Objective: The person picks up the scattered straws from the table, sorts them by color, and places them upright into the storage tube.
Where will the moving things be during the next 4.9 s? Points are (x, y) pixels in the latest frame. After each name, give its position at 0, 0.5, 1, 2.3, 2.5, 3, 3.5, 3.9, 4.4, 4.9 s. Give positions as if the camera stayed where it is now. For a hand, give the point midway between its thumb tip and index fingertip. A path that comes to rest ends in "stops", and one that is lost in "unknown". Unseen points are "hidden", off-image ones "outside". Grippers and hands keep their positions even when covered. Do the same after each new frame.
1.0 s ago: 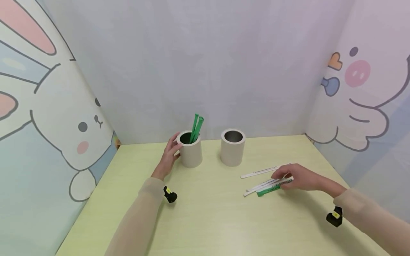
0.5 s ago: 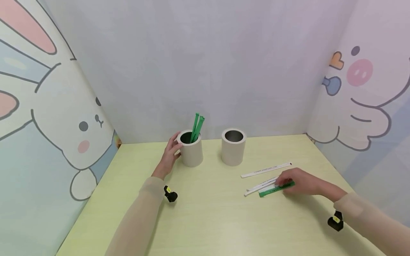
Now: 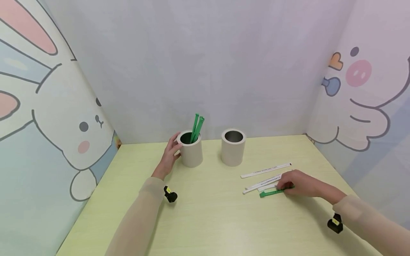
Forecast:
green wrapped straw: (277, 191) (270, 182) (242, 150) (202, 114) (201, 120) (198, 130) (198, 130) hidden hidden hidden
left hand: (179, 138) (179, 139) (179, 139) (179, 138) (178, 138) (179, 138) (179, 138) (176, 136) (178, 130) (209, 138)
right hand: (284, 194) (274, 186) (242, 149) (201, 113) (200, 118) (197, 128) (204, 127) (214, 131) (241, 140) (263, 155)

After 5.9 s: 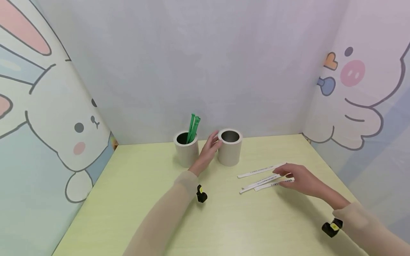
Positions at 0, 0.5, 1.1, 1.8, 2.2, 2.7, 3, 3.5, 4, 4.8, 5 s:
white wrapped straw with bold print: (279, 183) (279, 183) (278, 184) (278, 188) (271, 175) (257, 140) (254, 118) (247, 110) (241, 121) (236, 127) (236, 127)
right hand: (279, 181) (281, 185) (280, 186) (281, 191) (275, 179) (258, 139) (255, 118) (248, 108) (241, 121) (256, 144) (262, 162)

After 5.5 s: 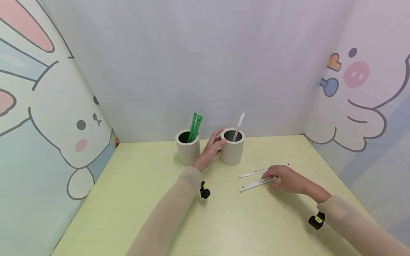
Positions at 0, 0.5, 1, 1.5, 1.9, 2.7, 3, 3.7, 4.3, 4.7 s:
white wrapped straw: (265, 182) (267, 185) (266, 187) (263, 179) (256, 145) (252, 110) (246, 117) (239, 126) hidden hidden
right hand: (268, 184) (267, 187) (266, 190) (263, 180) (257, 144) (255, 107) (249, 114) (252, 125) (262, 166) (265, 180)

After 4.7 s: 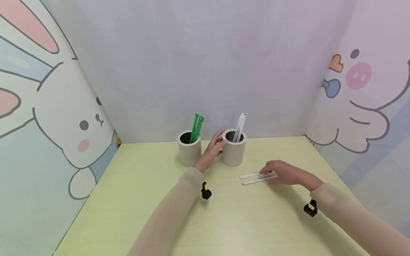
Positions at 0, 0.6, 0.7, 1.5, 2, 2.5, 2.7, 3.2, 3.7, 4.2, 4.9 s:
white wrapped straw: (266, 178) (266, 179) (266, 179) (265, 179) (258, 149) (256, 111) (254, 107) (246, 117) (240, 127) hidden hidden
right hand: (267, 181) (267, 182) (267, 182) (266, 180) (257, 150) (257, 111) (254, 106) (245, 118) (251, 122) (259, 150) (265, 173)

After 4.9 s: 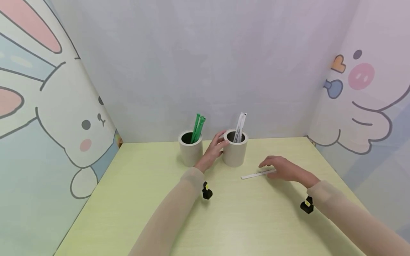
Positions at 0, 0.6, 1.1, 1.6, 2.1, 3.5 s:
white wrapped straw: (265, 172) (265, 174) (265, 175) (260, 152) (253, 124) (241, 128)
right hand: (266, 173) (265, 176) (265, 176) (261, 154) (255, 124) (248, 122)

